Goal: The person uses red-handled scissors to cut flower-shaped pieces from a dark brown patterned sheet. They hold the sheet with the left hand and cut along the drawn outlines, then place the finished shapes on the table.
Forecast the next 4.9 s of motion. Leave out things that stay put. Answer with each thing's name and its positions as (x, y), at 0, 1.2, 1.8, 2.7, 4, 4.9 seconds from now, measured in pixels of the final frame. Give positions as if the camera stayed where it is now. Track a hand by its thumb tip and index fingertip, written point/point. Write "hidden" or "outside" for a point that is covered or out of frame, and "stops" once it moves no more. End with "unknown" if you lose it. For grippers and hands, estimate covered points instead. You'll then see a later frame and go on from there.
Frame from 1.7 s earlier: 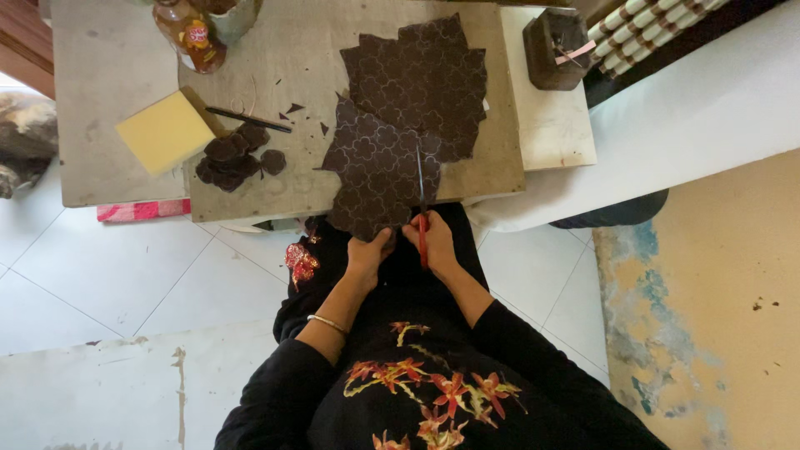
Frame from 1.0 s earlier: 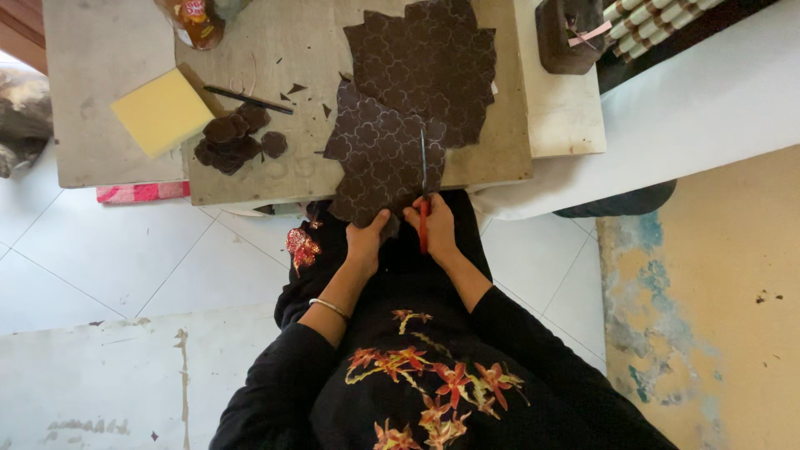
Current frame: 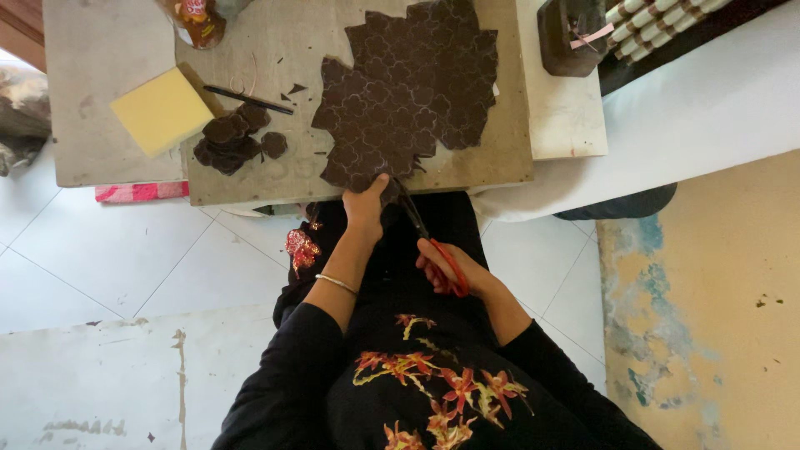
red-handled scissors: (422, 234) (416, 235) (411, 237) (413, 232) (439, 157) (418, 176)
left hand: (389, 163)/(375, 154) (388, 170)/(375, 164) (387, 175)/(363, 171) (386, 168)/(362, 156) (383, 160)/(381, 153) (386, 152)/(363, 145)
right hand: (420, 238)/(420, 266) (407, 231)/(408, 258) (406, 230)/(408, 260) (409, 227)/(404, 256) (402, 166)/(422, 159) (395, 174)/(408, 171)

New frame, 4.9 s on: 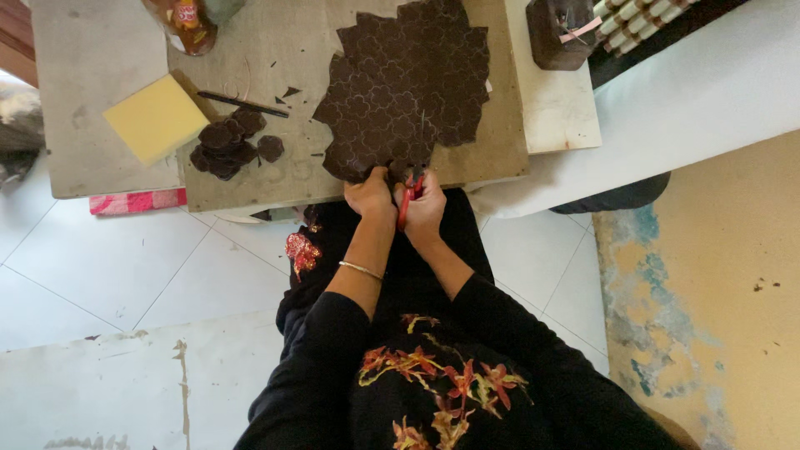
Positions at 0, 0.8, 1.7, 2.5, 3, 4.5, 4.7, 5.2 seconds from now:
red-handled scissors: (415, 175) (472, 160) (435, 235) (436, 240) (435, 242) (442, 245) (449, 246) (451, 243)
small brown flower cutout: (400, 171) (422, 180) (397, 197) (395, 201) (393, 201) (387, 212) stops
left hand: (382, 152)/(359, 146) (390, 162)/(398, 167) (410, 203)/(391, 193) (406, 208)/(388, 196) (405, 210)/(390, 194) (396, 207)/(394, 210) (399, 210)/(396, 213) (396, 203)/(395, 202)
right hand: (392, 174)/(405, 170) (438, 188)/(446, 177) (438, 271)/(417, 251) (441, 275)/(441, 272) (434, 274)/(444, 276) (459, 282)/(456, 271) (464, 280)/(460, 270) (456, 278)/(465, 266)

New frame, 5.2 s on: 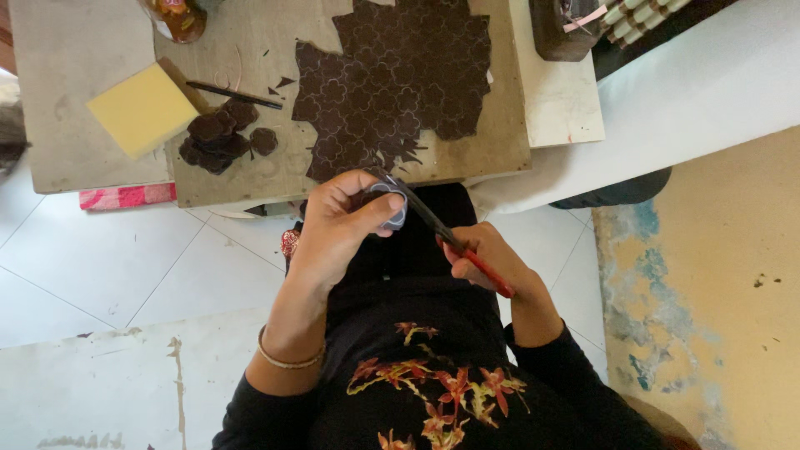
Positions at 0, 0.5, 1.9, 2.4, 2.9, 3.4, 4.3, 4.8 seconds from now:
red-handled scissors: (450, 239) (448, 239) (439, 243) (439, 246) (441, 246) (442, 243) (442, 242) (453, 196)
small brown flower cutout: (385, 204) (379, 196) (378, 189) (381, 196) (382, 200) (383, 198) (383, 199) (367, 188)
left hand: (394, 198)/(393, 197) (395, 196)/(391, 198) (391, 195)/(390, 194) (397, 202)/(394, 201) (397, 209)/(393, 209) (395, 209)/(396, 206) (394, 212)/(391, 211) (375, 185)/(383, 180)
right hand: (455, 276)/(464, 262) (455, 275)/(464, 262) (440, 275)/(449, 275) (450, 273)/(451, 278) (450, 270)/(459, 283) (469, 262)/(449, 281) (459, 261)/(453, 278) (432, 210)/(442, 206)

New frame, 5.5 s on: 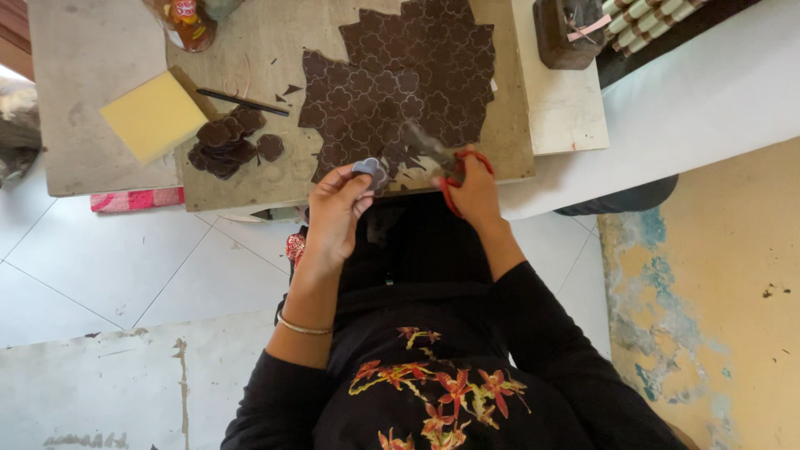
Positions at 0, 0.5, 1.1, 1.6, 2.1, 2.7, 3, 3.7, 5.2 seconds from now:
red-handled scissors: (450, 162) (430, 231) (432, 242) (431, 247) (432, 249) (430, 248) (432, 247) (432, 240) (454, 227)
small brown flower cutout: (370, 174) (382, 191) (392, 206) (393, 215) (394, 218) (392, 218) (390, 218) (374, 190) (262, 151)
left hand: (367, 171)/(367, 160) (392, 197)/(383, 171) (401, 210)/(393, 190) (404, 217)/(396, 204) (406, 220)/(397, 208) (402, 221)/(394, 209) (402, 221)/(394, 204) (365, 191)/(368, 165) (270, 135)/(255, 120)
right hand: (428, 176)/(456, 148) (426, 266)/(410, 235) (426, 280)/(417, 258) (432, 284)/(416, 272) (448, 288)/(434, 283) (430, 282)/(434, 283) (430, 273)/(440, 282) (424, 269)/(428, 263) (447, 243)/(452, 256)

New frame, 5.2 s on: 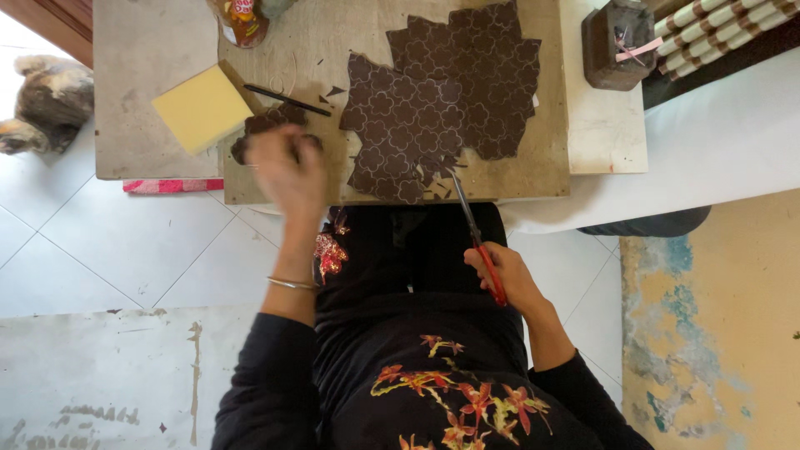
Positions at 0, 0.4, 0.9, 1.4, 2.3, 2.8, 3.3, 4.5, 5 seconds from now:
red-handled scissors: (476, 238) (470, 241) (484, 235) (490, 246) (602, 217) (654, 215) (549, 230) (555, 182) (484, 170)
brown flower-patterned sheet: (400, 125) (403, 127) (413, 132) (379, 113) (446, 174) (462, 172) (369, 150) (460, 144) (433, 132)
left hand: (307, 133)/(294, 117) (388, 163)/(359, 116) (420, 181)/(412, 134) (423, 207)/(407, 146) (356, 321)/(386, 210) (389, 245)/(425, 242) (386, 218)/(390, 185) (393, 190)/(398, 176) outside
right hand: (468, 253)/(472, 266) (462, 256)/(465, 270) (480, 251)/(463, 252) (479, 261)/(463, 249) (540, 224)/(551, 218) (588, 207)/(609, 198) (521, 252)/(509, 231) (516, 192)/(530, 174) (461, 183)/(473, 180)

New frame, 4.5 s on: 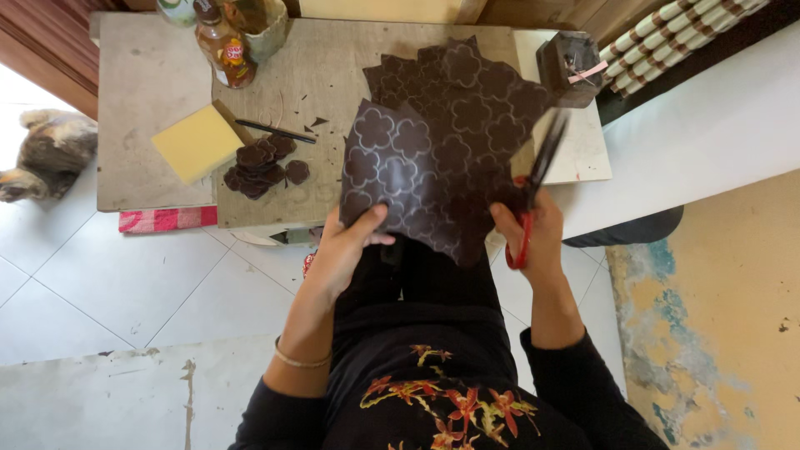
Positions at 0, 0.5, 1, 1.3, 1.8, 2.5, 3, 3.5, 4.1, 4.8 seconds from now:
red-handled scissors: (530, 194) (465, 190) (421, 251) (415, 260) (410, 280) (414, 275) stops
brown flower-patterned sheet: (438, 162) (415, 156) (413, 164) (413, 164) (414, 169) (413, 179) stops
left hand: (380, 210)/(383, 198) outside outside/(453, 447) (365, 173)/(342, 151) (387, 195)/(379, 188) (393, 216)/(384, 205) (396, 224)/(386, 211) (396, 227)/(386, 212) (394, 226)/(384, 214) (389, 222)/(387, 230)
right hand: (495, 205)/(507, 188) (445, 203)/(457, 200) (404, 262)/(406, 265) (411, 266)/(396, 284) (415, 284)/(397, 307) (414, 274)/(395, 295) (410, 265)/(394, 291) (411, 267)/(401, 293) (410, 270)/(410, 297) (423, 265)/(417, 300)

